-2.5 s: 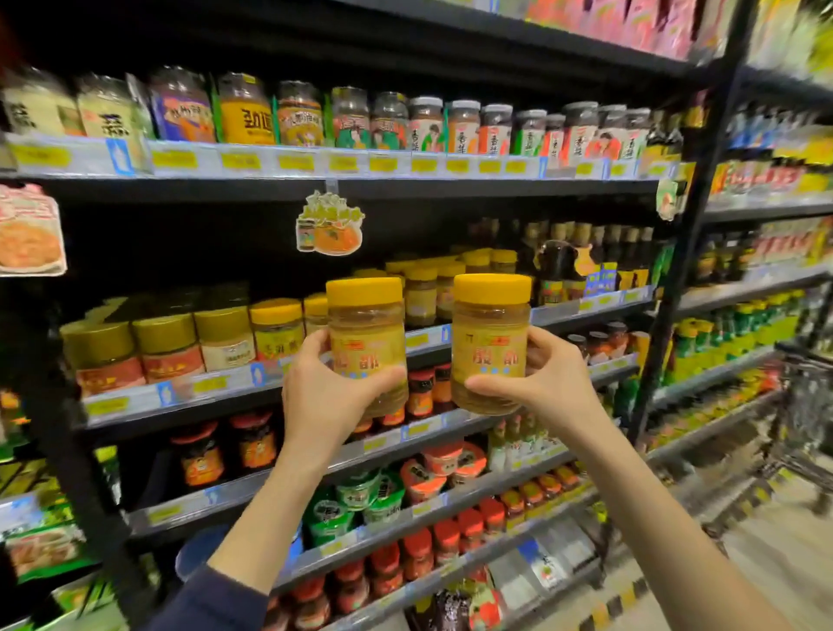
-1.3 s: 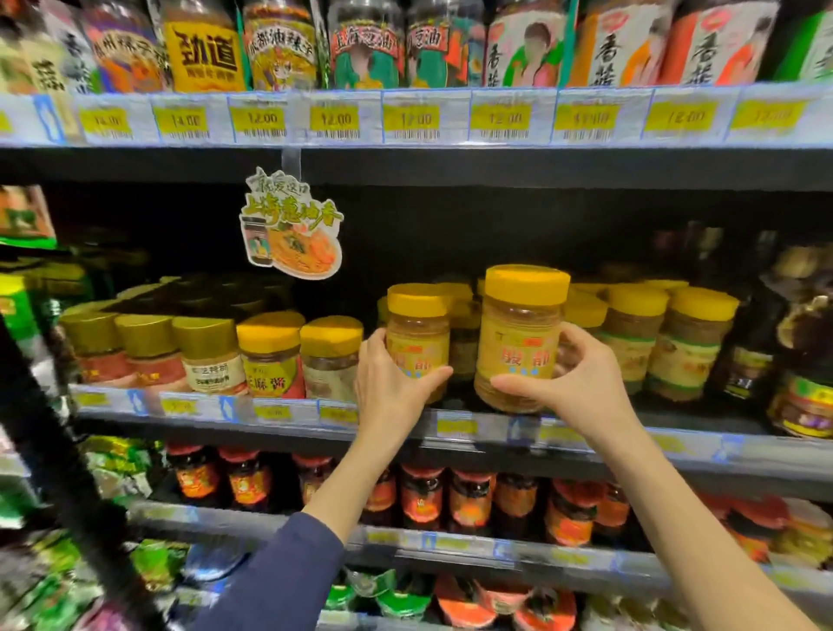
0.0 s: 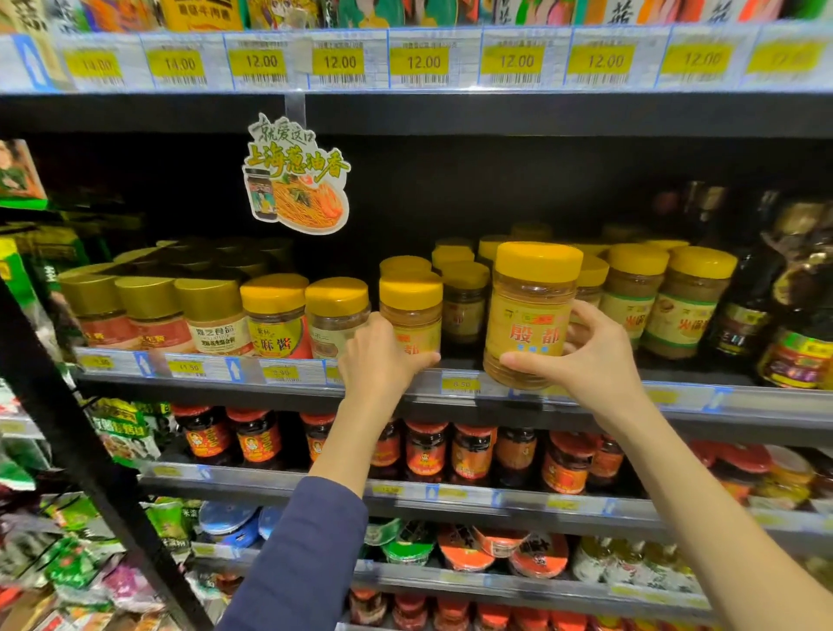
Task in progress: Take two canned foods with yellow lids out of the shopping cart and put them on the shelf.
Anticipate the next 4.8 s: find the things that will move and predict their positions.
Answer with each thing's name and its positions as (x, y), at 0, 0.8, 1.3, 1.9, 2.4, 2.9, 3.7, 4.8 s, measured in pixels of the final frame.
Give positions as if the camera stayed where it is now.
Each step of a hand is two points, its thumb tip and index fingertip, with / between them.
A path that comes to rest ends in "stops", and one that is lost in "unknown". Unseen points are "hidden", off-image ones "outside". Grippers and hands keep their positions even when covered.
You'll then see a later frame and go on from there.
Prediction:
yellow-lidded jar with yellow label: (530, 316) (511, 311) (509, 302) (480, 316) (473, 323) (475, 320) hidden hidden
left hand: (439, 348)/(386, 327) (496, 283)/(473, 213) (544, 279)/(512, 246) (502, 304)/(486, 255) (488, 318)/(475, 264) (488, 303)/(481, 247) outside outside
right hand: (502, 357)/(535, 296) (482, 351)/(520, 289) (482, 342)/(518, 280) (535, 407)/(564, 338) (538, 424)/(557, 368) (536, 422)/(554, 363) outside outside

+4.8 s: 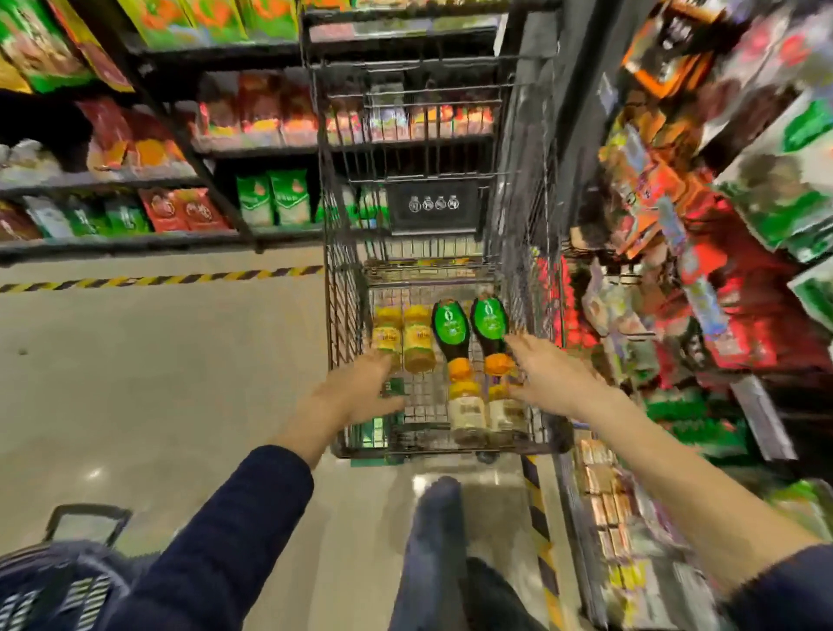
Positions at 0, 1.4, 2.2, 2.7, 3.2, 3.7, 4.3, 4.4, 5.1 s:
short yellow-lidded jar with cream label: (466, 409) (458, 408) (424, 377) (419, 333) (518, 170) hidden hidden hidden hidden
short yellow-lidded jar with cream label: (505, 411) (504, 416) (493, 419) (488, 339) (699, 191) hidden hidden hidden hidden
left hand: (415, 399)/(397, 355) (477, 422)/(447, 405) (441, 393)/(423, 375) (433, 363)/(413, 335) (527, 246)/(507, 166) unknown
right hand: (502, 379)/(509, 327) (495, 423)/(512, 394) (478, 428)/(494, 395) (473, 357)/(491, 324) (647, 252)/(715, 142) unknown

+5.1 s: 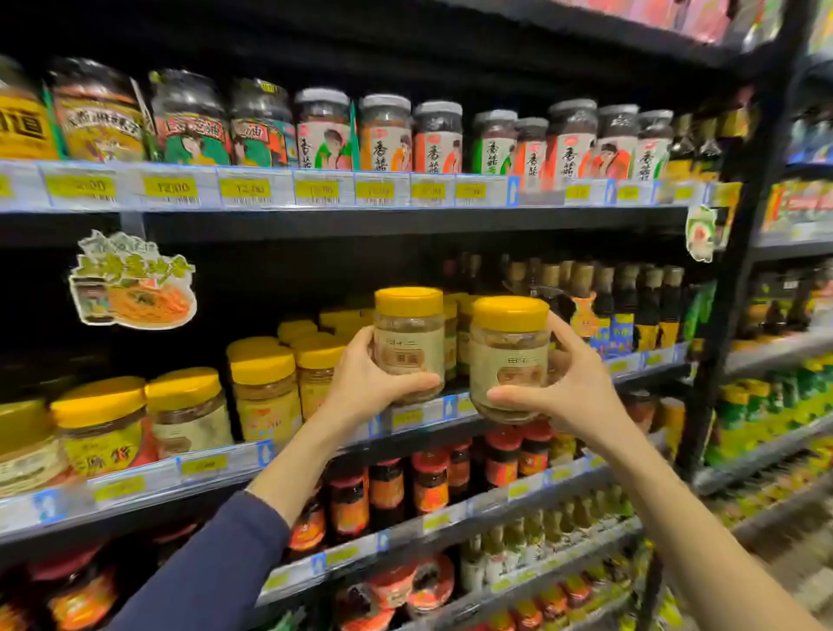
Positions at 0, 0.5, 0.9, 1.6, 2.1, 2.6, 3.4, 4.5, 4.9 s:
short yellow-lidded jar with cream label: (409, 343) (402, 353) (397, 370) (383, 376) (381, 377) stops
short yellow-lidded jar with cream label: (509, 358) (492, 331) (494, 332) (482, 341) (484, 344) (471, 341) (456, 347) (427, 368) (433, 365)
left hand: (441, 381)/(402, 337) (434, 373)/(387, 345) (426, 397)/(383, 375) (414, 400)/(355, 376) (405, 398)/(362, 391) (442, 345)/(406, 337) (470, 322)/(433, 309) (443, 357)/(418, 327) (447, 344)/(417, 313)
right hand: (488, 399)/(519, 309) (484, 363)/(491, 290) (494, 361)/(489, 297) (481, 369)/(474, 309) (485, 370)/(480, 308) (468, 368)/(471, 303) (463, 378)/(472, 319) (493, 433)/(483, 380) (489, 428)/(480, 374)

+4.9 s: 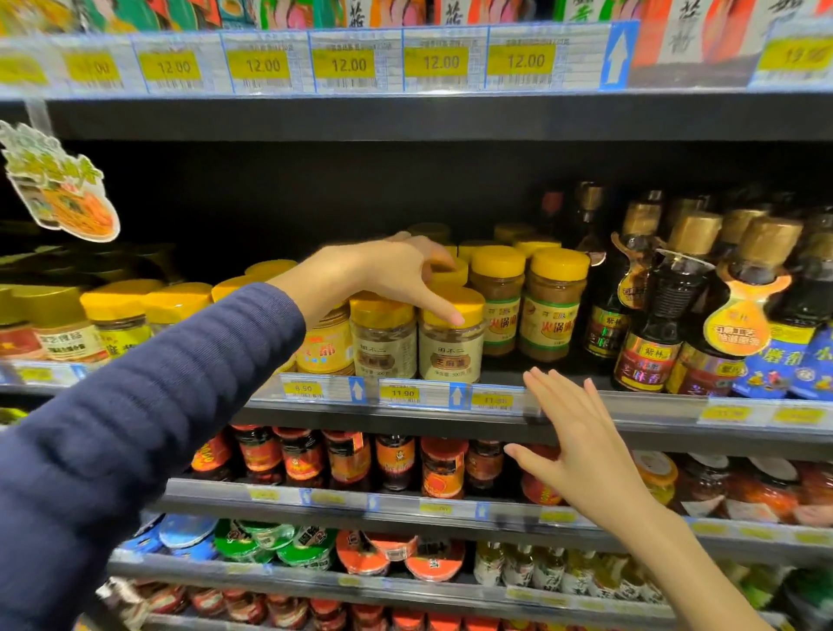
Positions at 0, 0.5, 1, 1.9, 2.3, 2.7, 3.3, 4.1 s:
left hand: (465, 316)/(458, 263) outside/(11, 470) unknown
right hand: (503, 442)/(518, 366) (92, 525)/(82, 447) outside outside outside outside outside outside

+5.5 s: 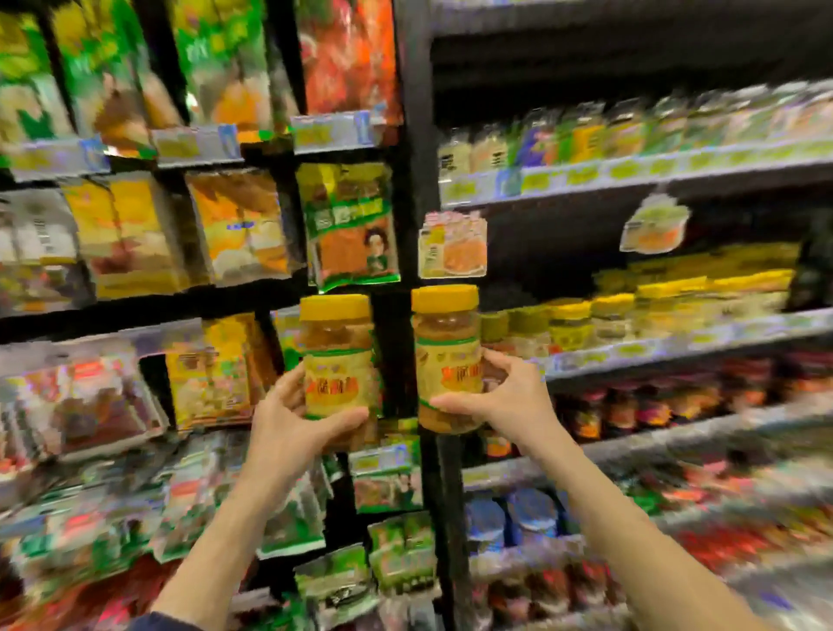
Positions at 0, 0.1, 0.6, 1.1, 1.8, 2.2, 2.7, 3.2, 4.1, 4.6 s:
yellow-lidded jar with green-edged label: (340, 371) (416, 354) outside outside (823, 258) (799, 270) (793, 279) (790, 283) (824, 274) outside
yellow-lidded jar with green-edged label: (448, 358) (528, 349) outside outside outside outside outside outside outside outside
left hand: (367, 413)/(328, 360) (433, 402)/(399, 350) outside outside outside/(795, 258) (829, 288)/(779, 274) (811, 305)/(782, 285) (818, 305)/(772, 297) outside/(803, 280) outside
right hand: (433, 404)/(456, 364) (503, 397)/(527, 359) outside outside outside outside outside outside outside outside

